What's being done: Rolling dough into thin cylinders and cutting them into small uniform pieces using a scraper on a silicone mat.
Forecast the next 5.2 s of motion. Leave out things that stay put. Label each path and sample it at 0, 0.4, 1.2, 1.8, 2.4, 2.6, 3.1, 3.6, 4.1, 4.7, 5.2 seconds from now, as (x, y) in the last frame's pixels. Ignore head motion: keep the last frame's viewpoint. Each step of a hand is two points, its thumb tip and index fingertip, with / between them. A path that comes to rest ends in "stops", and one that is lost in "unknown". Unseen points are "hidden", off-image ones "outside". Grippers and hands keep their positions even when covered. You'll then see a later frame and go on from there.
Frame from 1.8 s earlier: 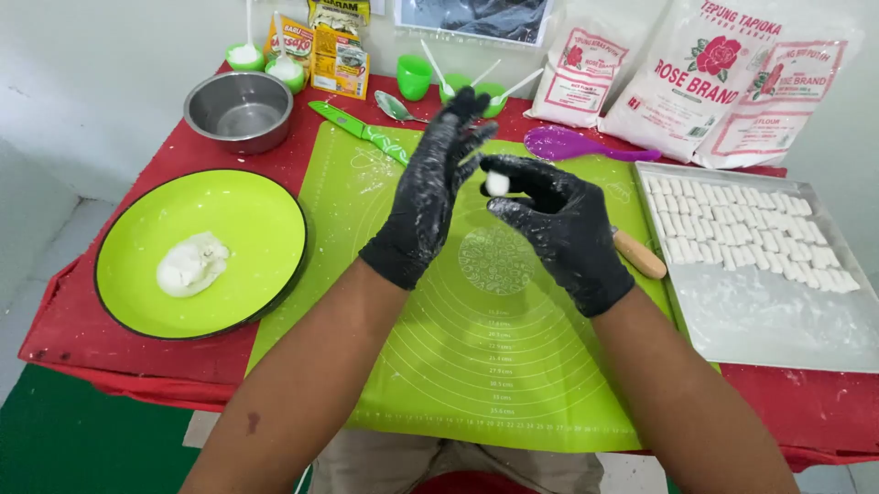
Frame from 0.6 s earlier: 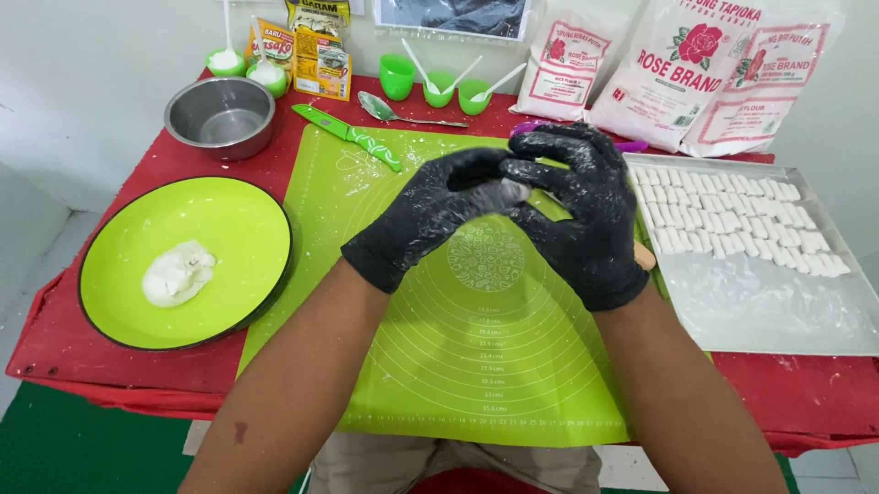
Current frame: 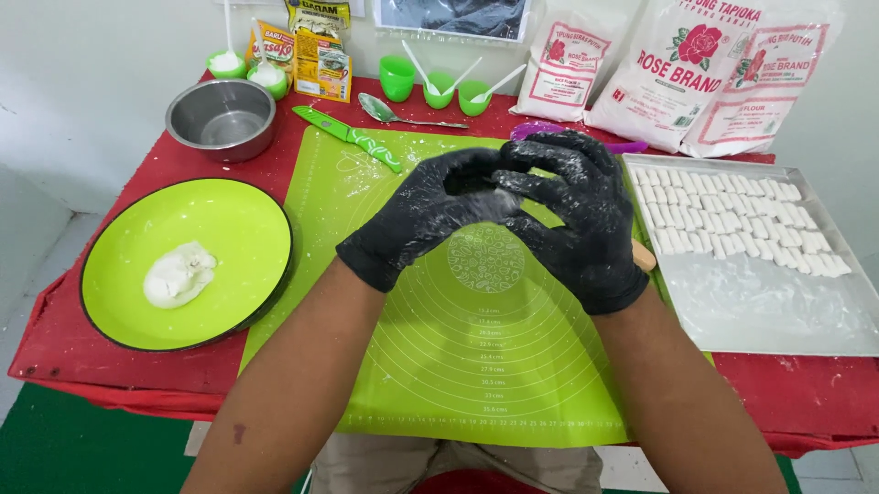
small white dough piece: (510, 198) (515, 204) (513, 209) (500, 198) (487, 187) (532, 176) (504, 187) (503, 190) (477, 240) stops
left hand: (515, 199)/(514, 162) (519, 201)/(524, 180) (517, 205)/(516, 179) (498, 178)/(523, 171) (445, 124)/(455, 86) (489, 145)/(512, 136) (522, 204)/(517, 163) (469, 129)/(488, 137) (480, 175)/(462, 133) (455, 361)/(418, 288) (460, 364)/(405, 280)
right hand: (494, 201)/(495, 175) (494, 203)/(496, 176) (489, 211)/(489, 183) (445, 235)/(428, 172) (481, 194)/(474, 171) (530, 168)/(526, 161) (489, 196)/(498, 162) (494, 204)/(494, 179) (510, 259)/(492, 206) (497, 323)/(473, 261) (486, 325)/(467, 253)

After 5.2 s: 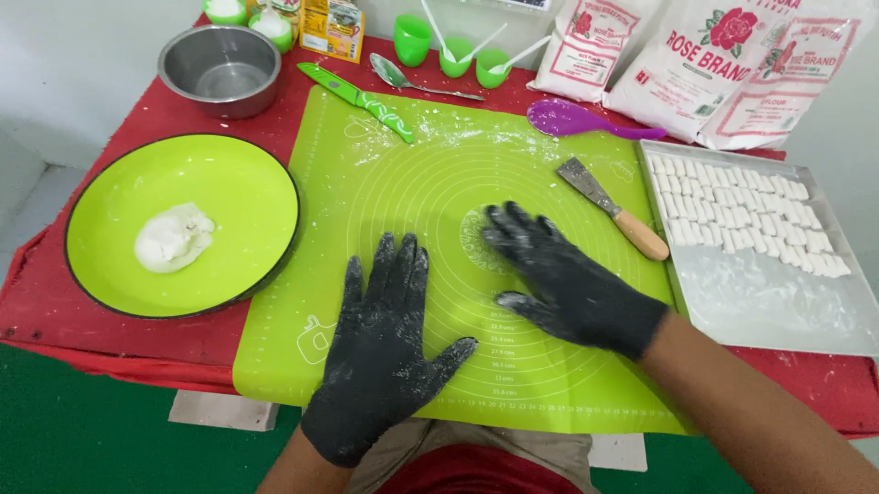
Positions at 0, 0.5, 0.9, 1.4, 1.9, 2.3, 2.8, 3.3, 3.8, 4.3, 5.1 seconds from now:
small white dough piece: (490, 216) (490, 216) (490, 216) (490, 216) (502, 234) (512, 250) (525, 272) (447, 200) (498, 239) hidden hidden
left hand: (472, 341)/(420, 252) (471, 339)/(414, 251) (471, 338)/(419, 252) (472, 338)/(421, 252) (472, 337)/(422, 253) (471, 338)/(418, 253) (472, 342)/(422, 252) (472, 339)/(416, 251) (451, 330)/(398, 241) stops
right hand: (499, 303)/(483, 228) (421, 163)/(395, 121) (531, 253)/(503, 232) (539, 274)/(529, 217) (398, 175)/(384, 125) (472, 279)/(451, 206) (520, 322)/(510, 242) (374, 122)/(336, 69) (527, 324)/(503, 264) (492, 305)/(477, 225) (465, 267)/(443, 198)

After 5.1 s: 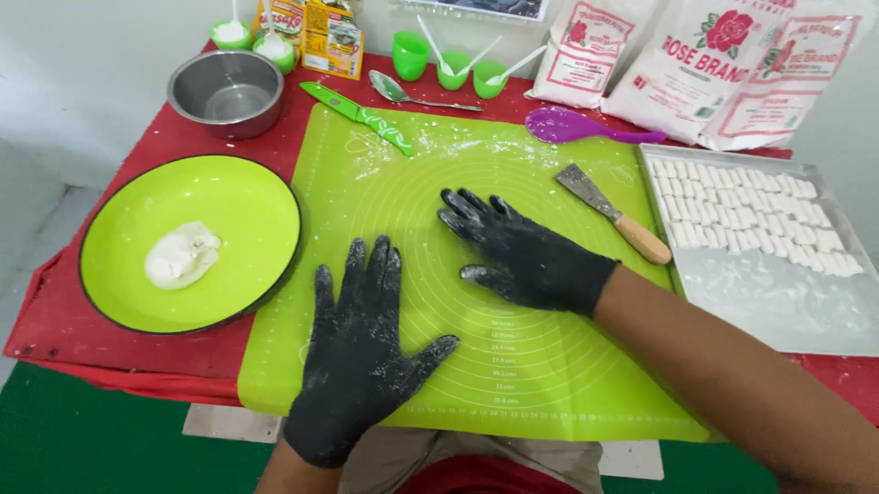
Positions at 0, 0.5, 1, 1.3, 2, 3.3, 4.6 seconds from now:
right hand: (463, 276)/(440, 209) (451, 230)/(453, 208) (474, 279)/(451, 224) (532, 288)/(521, 245) (495, 254)/(490, 243) (517, 255)/(482, 239) (517, 270)/(485, 255)

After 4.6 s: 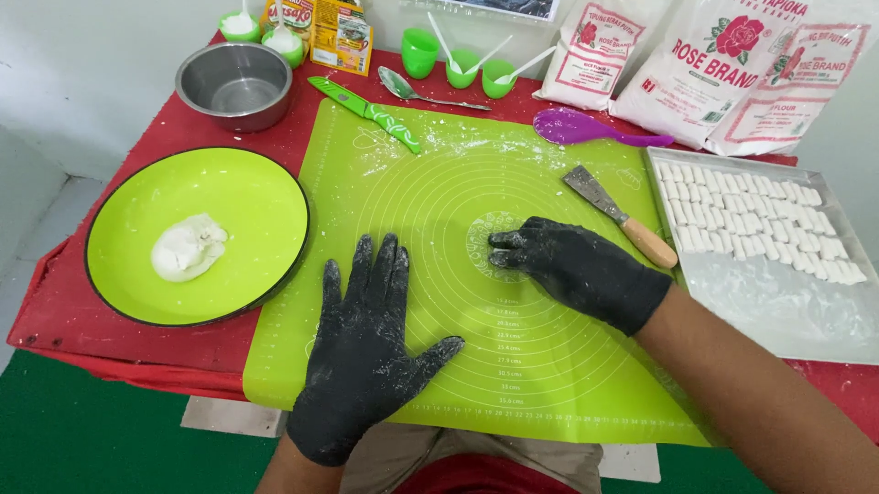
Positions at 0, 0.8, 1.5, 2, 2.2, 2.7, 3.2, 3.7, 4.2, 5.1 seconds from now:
small white dough piece: hidden hidden (499, 256) (502, 255) (503, 255) (499, 252) (505, 257) (510, 256) (513, 259) (518, 263)
right hand: (525, 270)/(493, 254) (544, 261)/(521, 231) (524, 264)/(496, 243) (528, 274)/(493, 256) (511, 265)/(498, 249) (533, 269)/(501, 242) (514, 276)/(491, 243) (514, 269)/(505, 248) (454, 271)/(434, 206) (548, 346)/(524, 281)

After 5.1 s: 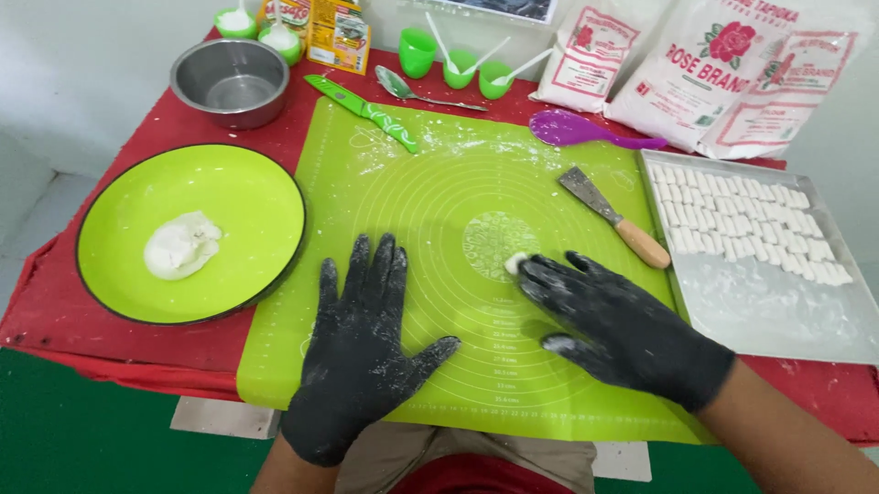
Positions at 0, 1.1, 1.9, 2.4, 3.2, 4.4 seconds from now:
small white dough piece: (515, 262) hidden hidden hidden (515, 271) (443, 215)
right hand: (545, 344)/(521, 279) (462, 281)/(442, 210) (408, 222)/(382, 163) (441, 254)/(420, 192) (504, 283)/(511, 261) (418, 190)/(428, 162)

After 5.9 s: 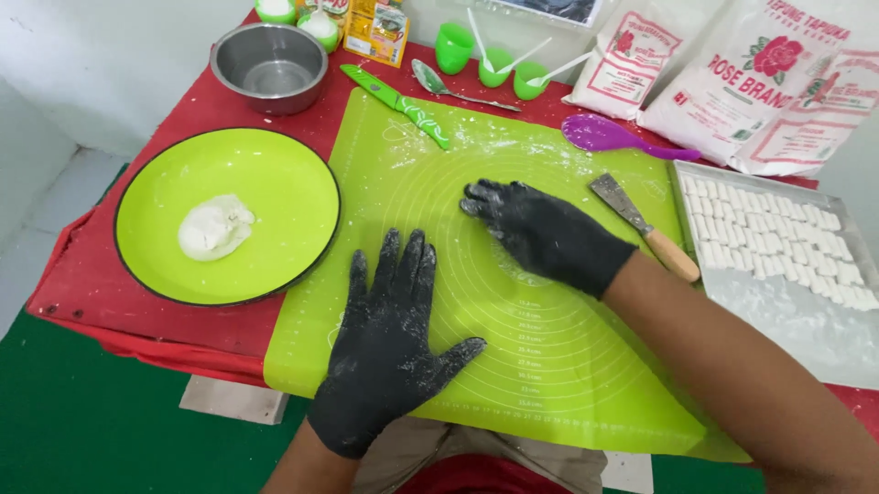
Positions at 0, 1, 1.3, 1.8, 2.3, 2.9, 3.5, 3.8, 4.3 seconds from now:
small white dough piece: hidden (552, 272) (558, 277) (482, 225) hidden hidden hidden (541, 258) hidden
right hand: (490, 236)/(463, 206) (603, 321)/(567, 286) (597, 320)/(580, 269) (401, 165)/(383, 106) (506, 303)/(483, 231) (497, 303)/(488, 226) (442, 241)/(430, 181) (574, 336)/(549, 273) (463, 275)/(439, 209)

